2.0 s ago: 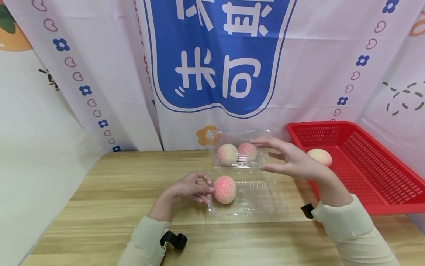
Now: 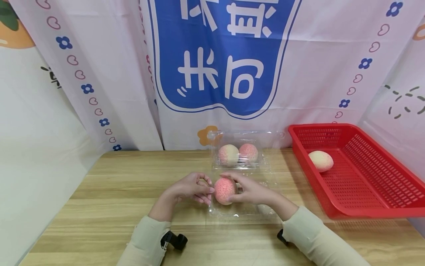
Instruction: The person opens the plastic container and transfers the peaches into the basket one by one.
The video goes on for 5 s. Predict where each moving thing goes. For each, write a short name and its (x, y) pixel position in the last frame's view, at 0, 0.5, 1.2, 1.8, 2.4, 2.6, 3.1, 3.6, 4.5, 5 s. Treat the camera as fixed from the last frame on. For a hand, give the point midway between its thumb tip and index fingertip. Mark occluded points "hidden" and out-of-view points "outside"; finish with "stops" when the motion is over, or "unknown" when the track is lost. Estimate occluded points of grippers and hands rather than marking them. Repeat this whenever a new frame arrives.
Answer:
pink peach: (226, 191) (226, 191) (226, 192) (233, 189) (249, 179) (255, 176) (268, 166) (281, 152) (318, 127) (339, 123)
large clear plastic clamshell container: (244, 187) (244, 187) (244, 187) (245, 187) (243, 186) (240, 186) (229, 184) (210, 180) (177, 171) (171, 168)
left hand: (207, 189) (208, 189) (209, 184) (210, 172) (210, 171) (207, 171) (194, 172) (174, 169) (145, 167) (142, 164)
right hand: (217, 186) (216, 188) (216, 190) (224, 187) (240, 178) (245, 174) (258, 164) (271, 151) (309, 125) (329, 120)

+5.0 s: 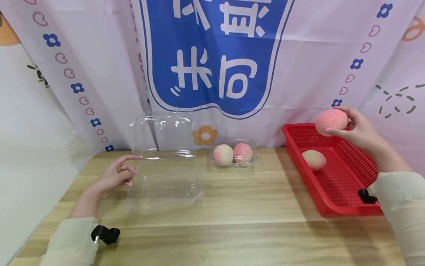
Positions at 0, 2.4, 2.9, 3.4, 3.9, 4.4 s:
pink peach: (331, 123) hidden hidden (341, 164) stops
left hand: (135, 165) (128, 167) (127, 167) (123, 167) (119, 156) (143, 149)

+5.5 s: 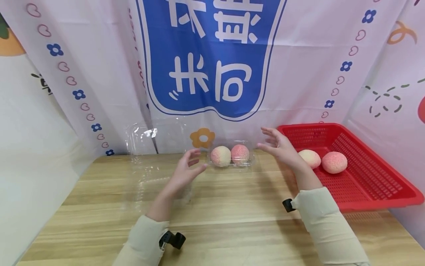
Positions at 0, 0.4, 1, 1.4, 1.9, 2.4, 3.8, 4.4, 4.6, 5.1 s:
small clear plastic clamshell container: (230, 155) (230, 155) (230, 155) (231, 155) (233, 155) (234, 152) (239, 177) (239, 184) stops
pink peach: (240, 154) (240, 154) (240, 154) (240, 154) (242, 154) (244, 152) (251, 174) (251, 182) stops
left hand: (198, 157) (209, 155) (208, 155) (208, 155) (211, 158) (210, 157) (209, 184) (211, 191) (211, 193) (210, 195)
right hand: (254, 136) (251, 141) (247, 149) (244, 152) (244, 154) (247, 151) (255, 178) (255, 184) (254, 187) (254, 188)

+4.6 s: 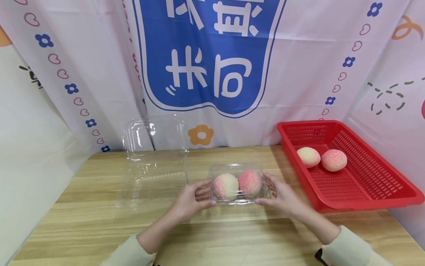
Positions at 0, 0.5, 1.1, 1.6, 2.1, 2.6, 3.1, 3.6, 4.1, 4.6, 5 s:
right hand: (253, 185) (253, 187) (248, 183) (217, 187) (213, 191) (213, 190) (213, 190) (215, 193) (230, 188) (243, 185) (246, 184)

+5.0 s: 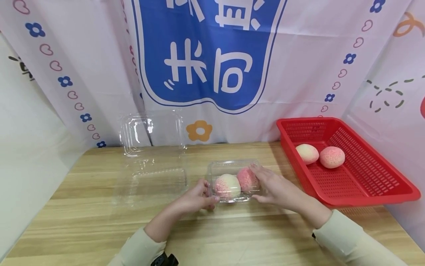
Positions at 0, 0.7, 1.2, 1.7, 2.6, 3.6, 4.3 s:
small clear plastic clamshell container: (236, 181) (237, 185) (236, 185) (238, 184) (238, 181) (238, 175) (237, 172)
left hand: (210, 194) (209, 190) (208, 187) stops
right hand: (245, 181) (248, 182) (250, 181) (252, 181) (251, 160) (255, 140) (251, 137)

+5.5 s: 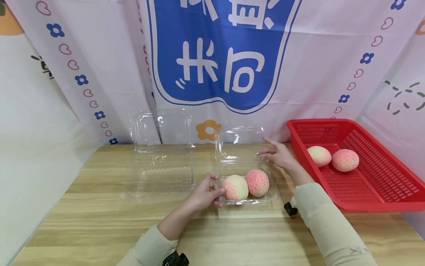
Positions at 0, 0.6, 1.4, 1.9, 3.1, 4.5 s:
right hand: (256, 146) (254, 152) (258, 149) (256, 156) (246, 181) (247, 183)

